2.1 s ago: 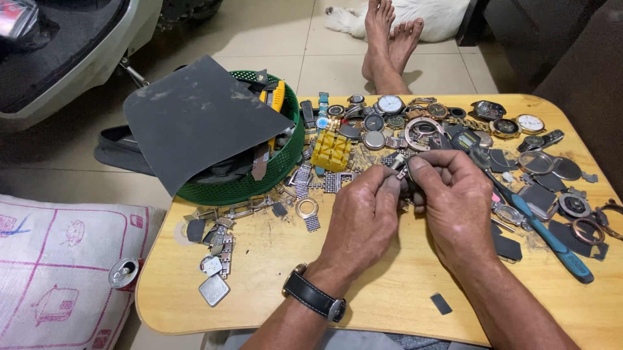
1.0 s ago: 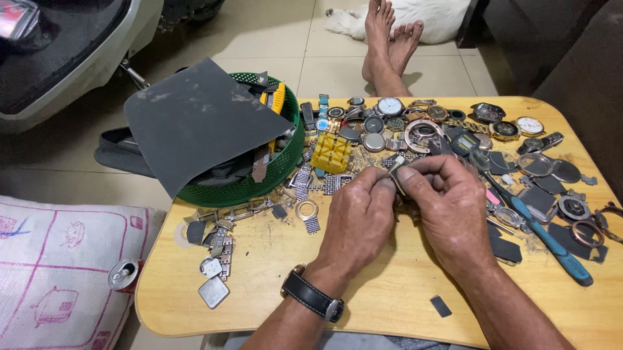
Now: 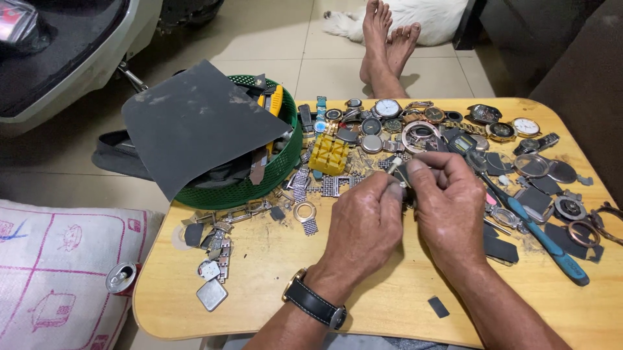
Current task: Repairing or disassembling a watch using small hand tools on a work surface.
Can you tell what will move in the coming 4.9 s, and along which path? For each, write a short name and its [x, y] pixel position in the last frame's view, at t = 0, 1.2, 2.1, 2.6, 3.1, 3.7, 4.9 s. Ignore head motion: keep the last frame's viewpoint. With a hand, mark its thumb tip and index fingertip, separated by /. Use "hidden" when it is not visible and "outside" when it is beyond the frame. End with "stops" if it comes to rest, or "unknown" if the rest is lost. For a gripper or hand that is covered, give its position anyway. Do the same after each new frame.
small folded sandpaper piece: [403, 173] [394, 181] [398, 182] [394, 183] [427, 180] [419, 180] [419, 180]
round black watch case with metal band: [397, 173] [392, 171] [395, 170] [395, 168] [411, 182] [412, 192] [412, 192]
yellow plastic watch holder: [328, 155] [328, 155] [328, 155] [328, 155] [328, 155] [341, 151] [381, 148]
left hand: [387, 189]/[401, 195] [380, 189]/[398, 188] [382, 193]/[402, 191] [380, 190]/[397, 185] [405, 200]/[411, 197] [348, 170]/[326, 128] [323, 177]/[314, 149]
right hand: [413, 164]/[416, 158] [402, 174]/[402, 165] [405, 174]/[409, 165] [402, 177]/[406, 166] [439, 174]/[443, 168] [429, 177]/[430, 171] [429, 177]/[431, 171]

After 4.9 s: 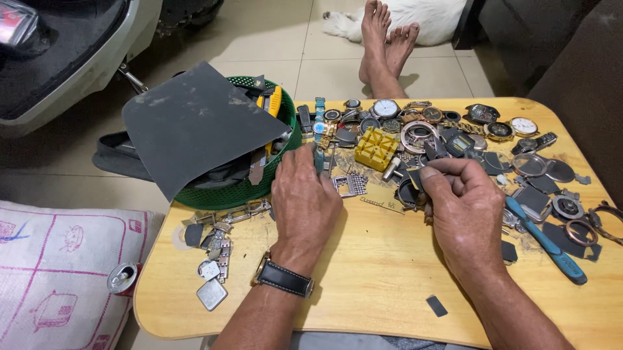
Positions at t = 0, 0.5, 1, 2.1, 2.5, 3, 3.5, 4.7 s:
small folded sandpaper piece: [416, 179] [414, 180] [413, 178] [420, 166] [403, 182] [409, 184] [409, 178] [408, 178]
rectangular metal watch case: hidden hidden hidden [347, 117] [393, 176] [398, 183] [405, 179] [404, 186]
left hand: [320, 177]/[312, 148] [331, 177]/[327, 158] [342, 144]/[344, 124] [333, 112]/[338, 119] [375, 166]/[384, 172] [386, 183]/[393, 167] [396, 179]/[397, 180] [387, 186]/[401, 172]
right hand: [425, 177]/[428, 170] [424, 178]/[425, 172] [426, 173]/[429, 167] [427, 171]/[434, 153] [410, 174]/[416, 162] [417, 177]/[420, 161] [416, 171]/[408, 174] [418, 171]/[428, 162]

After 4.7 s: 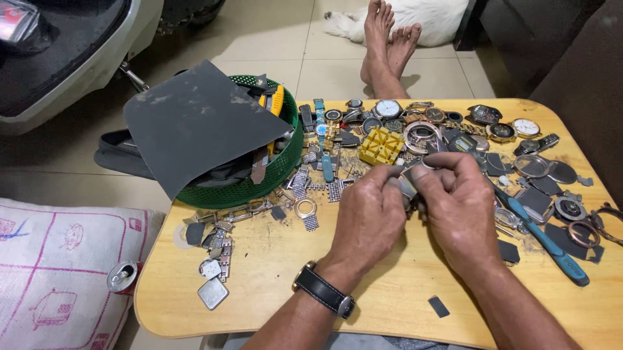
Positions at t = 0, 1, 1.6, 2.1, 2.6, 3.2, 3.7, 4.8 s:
small folded sandpaper piece: [410, 178] [396, 186] [399, 177] [405, 177] [409, 174] [409, 173] [417, 168] [402, 175]
rectangular metal watch case: [406, 186] [392, 178] [391, 179] [402, 186] [408, 192] [409, 197] [406, 179] [408, 193]
left hand: [389, 185]/[403, 172] [374, 181]/[374, 155] [382, 184]/[384, 157] [387, 189]/[388, 157] [394, 182]/[396, 176] [388, 181]/[402, 184] [399, 190]/[404, 176] [391, 194]/[390, 164]
right hand: [421, 170]/[430, 161] [400, 186]/[407, 162] [408, 181]/[420, 161] [408, 174]/[424, 159] [420, 170]/[430, 159] [412, 174]/[417, 167] [421, 166]/[426, 162] [423, 168]/[432, 161]

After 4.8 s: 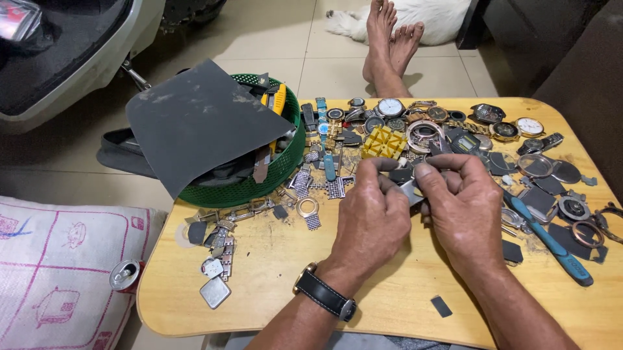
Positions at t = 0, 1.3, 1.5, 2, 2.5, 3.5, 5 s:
small folded sandpaper piece: [404, 175] [418, 178] [418, 177] [423, 177] [424, 177] [424, 179] [407, 175]
rectangular metal watch case: [410, 192] [397, 193] [395, 193] [397, 191] [397, 190] [396, 193] hidden
small silver watch part: hidden hidden hidden hidden hidden [322, 199] [396, 180]
round gold bezel with link band: [309, 207] [309, 209] [336, 208] [363, 201] [363, 201] [363, 201] hidden
left hand: [393, 194]/[392, 164] [329, 227]/[311, 212] [356, 237]/[343, 218] [329, 203]/[330, 188] [331, 210]/[338, 196] [328, 205]/[325, 206] [399, 195]/[395, 172]
right hand: [424, 168]/[434, 161] [412, 185]/[418, 171] [410, 185]/[415, 171] [412, 185]/[416, 170] [411, 184]/[421, 166] [409, 187]/[423, 164] [409, 182]/[407, 167]

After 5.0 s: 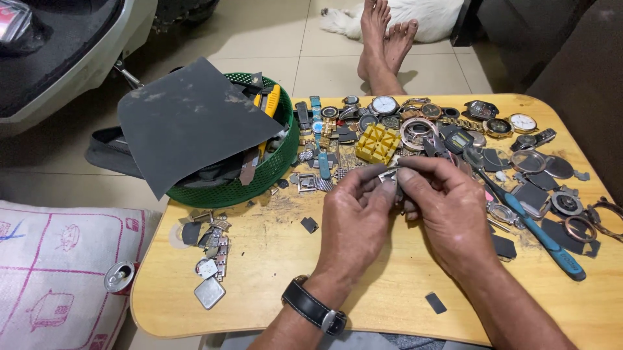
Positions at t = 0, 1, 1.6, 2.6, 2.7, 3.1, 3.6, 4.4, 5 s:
small silver watch part: [388, 177] [393, 188] [395, 195] [386, 188] [386, 189] [395, 187] [400, 193] [396, 199] [393, 185]
left hand: [392, 192]/[388, 170] [379, 189]/[392, 180] [391, 194]/[398, 183] [380, 196]/[386, 174] [378, 196]/[377, 166] [391, 187]/[388, 181] [394, 198]/[398, 187] [390, 196]/[399, 185] [399, 209]/[385, 171]
right hand: [402, 180]/[400, 164] [403, 171]/[409, 162] [398, 187]/[397, 172] [397, 184]/[399, 175] [399, 184]/[399, 177] [405, 181]/[410, 167] [409, 178]/[417, 169] [400, 184]/[409, 165] [402, 178]/[407, 168]

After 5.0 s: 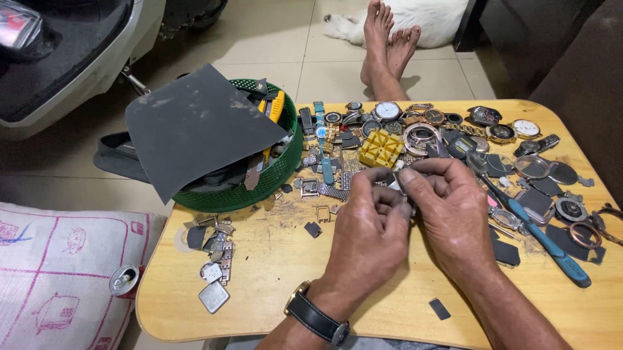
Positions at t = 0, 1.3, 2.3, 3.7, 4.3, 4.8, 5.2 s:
left hand: [404, 212]/[390, 173] [392, 202]/[400, 195] [385, 203]/[371, 165] [388, 196]/[393, 188] [385, 193]/[396, 190] [389, 195]/[394, 189] [390, 196]/[392, 191]

